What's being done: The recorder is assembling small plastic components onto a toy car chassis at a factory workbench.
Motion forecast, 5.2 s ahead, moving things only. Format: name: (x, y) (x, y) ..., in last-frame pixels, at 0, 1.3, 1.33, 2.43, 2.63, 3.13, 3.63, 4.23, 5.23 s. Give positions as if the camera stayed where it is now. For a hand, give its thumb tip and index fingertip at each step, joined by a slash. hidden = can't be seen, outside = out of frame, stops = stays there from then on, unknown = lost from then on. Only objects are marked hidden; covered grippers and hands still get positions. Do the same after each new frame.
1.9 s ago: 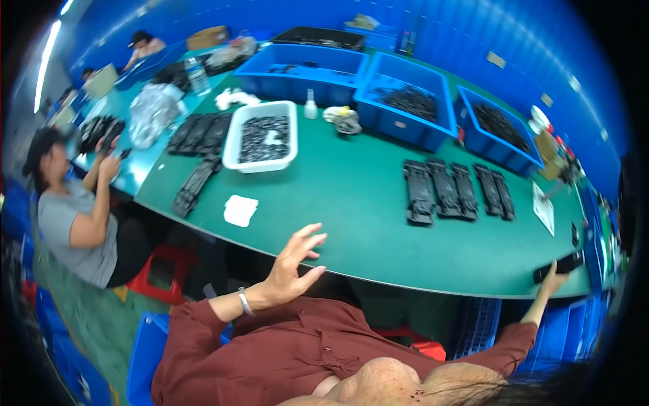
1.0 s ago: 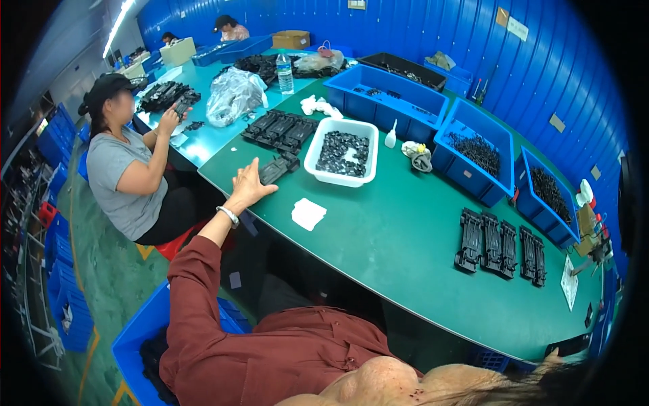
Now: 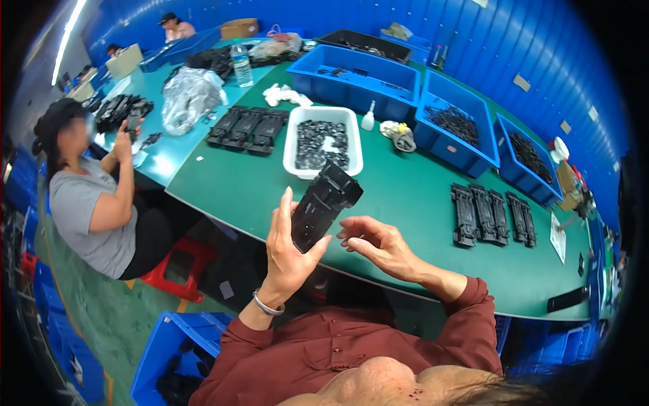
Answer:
black toy car chassis: (323, 206) (445, 220) (447, 220) (476, 210) stops
black toy car chassis: (463, 215) (463, 215) (463, 215) (493, 212) stops
black toy car chassis: (484, 213) (484, 213) (484, 213) (507, 216) stops
black toy car chassis: (499, 217) (499, 217) (499, 217) (518, 219) stops
left hand: (327, 237)/(287, 187) (404, 211)/(443, 201) (408, 211)/(446, 201) (453, 197)/(471, 191) (446, 207)/(464, 196) (414, 265)/(436, 245) (365, 294)/(381, 276) (232, 317)/(227, 310) (230, 320)/(215, 316)
right hand: (353, 243)/(345, 223) (436, 270)/(442, 246) (442, 268)/(449, 243) (482, 265)/(493, 244) (480, 250)/(489, 227) (450, 148)/(460, 126) (454, 137)/(461, 116) (388, 130)/(375, 117) (309, 286)/(297, 277)

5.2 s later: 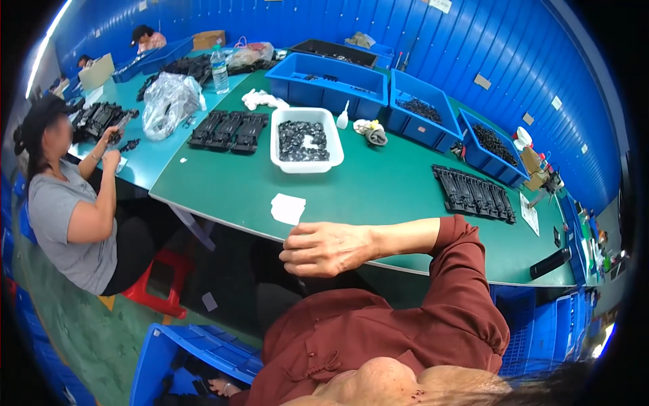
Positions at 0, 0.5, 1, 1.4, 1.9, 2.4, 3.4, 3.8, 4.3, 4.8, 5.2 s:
black toy car chassis: hidden hidden (188, 275) (318, 182) (298, 197) (295, 196) (269, 212) (261, 209) (255, 217) (259, 202) (257, 201)
left hand: (217, 335)/(201, 332) (211, 319)/(180, 320) (241, 290)/(189, 278) (333, 226)/(283, 188) (287, 188)/(301, 183) (262, 186)/(298, 173) (260, 214)/(262, 205) (261, 224)/(265, 208) (255, 229)/(259, 215) (286, 230)/(277, 212) (286, 239)/(286, 217)
right hand: (308, 272)/(296, 264) (313, 257)/(297, 251) (292, 267)/(269, 249) (333, 209)/(319, 206) (343, 174)/(339, 194) (333, 170)/(330, 184) (290, 217)/(286, 223) (290, 216)/(281, 214) (287, 198)/(280, 219) (282, 206)/(278, 216) (284, 209)/(277, 210)

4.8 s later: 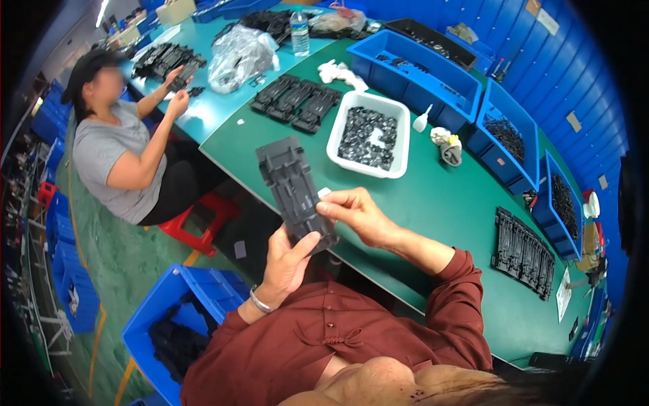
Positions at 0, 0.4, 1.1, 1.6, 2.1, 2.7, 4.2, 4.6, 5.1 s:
black toy car chassis: (297, 196) (296, 195) (273, 196) (273, 194) (301, 180) (293, 202) (267, 231) stops
small black plastic part: hidden hidden hidden hidden (356, 171) (334, 206) (337, 211) stops
left hand: (314, 234)/(313, 209) (311, 243)/(320, 219) (310, 231)/(308, 204) (311, 227)/(310, 201) (333, 226)/(334, 187) (333, 243)/(329, 210) (305, 264)/(297, 232) stops
right hand: (320, 207)/(313, 215) (320, 212)/(313, 208) (379, 152)/(381, 151) (379, 151)/(385, 151) (357, 165)/(358, 170) (339, 209)/(337, 208) (342, 212)/(342, 208) stops

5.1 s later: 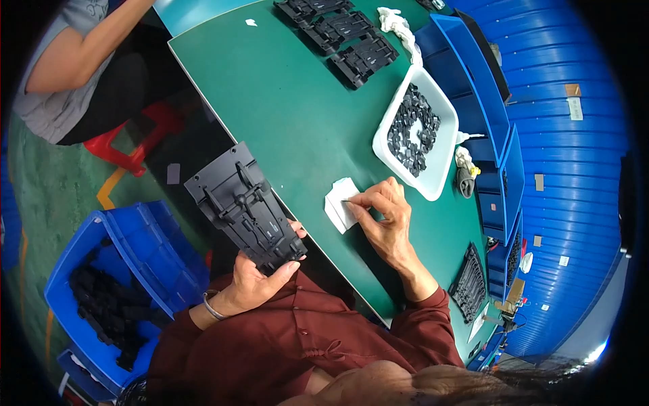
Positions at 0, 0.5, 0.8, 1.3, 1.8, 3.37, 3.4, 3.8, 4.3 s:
small black plastic part: (346, 201) (351, 200) (352, 202) (350, 203) (352, 203) (372, 205) stops
right hand: (353, 207)/(355, 203) (366, 212)/(360, 200) (366, 221)/(358, 205) (367, 220)/(352, 208) (366, 220)/(351, 210) (380, 208)/(381, 204) (379, 209)/(381, 206) (376, 205)/(376, 209) (373, 206)/(374, 209)

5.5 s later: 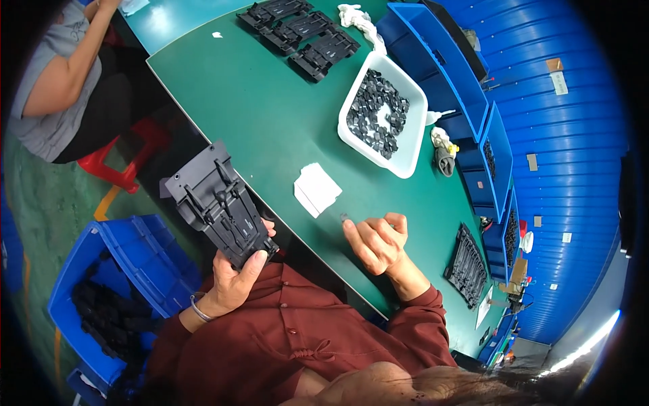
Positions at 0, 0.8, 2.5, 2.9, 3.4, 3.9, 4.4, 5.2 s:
black toy car chassis: (220, 206) (302, 215) (314, 218) stops
small black plastic part: (344, 218) (339, 256) (339, 261) (338, 262) hidden hidden hidden (333, 266)
left hand: (262, 252)/(264, 225) (263, 233)/(323, 228) (282, 251)/(334, 243) (285, 252)/(333, 241) unknown
right hand: (352, 224)/(349, 222) (343, 250)/(354, 253) (344, 264)/(352, 260) (344, 264)/(351, 259) (343, 264)/(349, 257) (343, 261)/(346, 257) (342, 258)/(345, 256) (339, 256)/(342, 258)

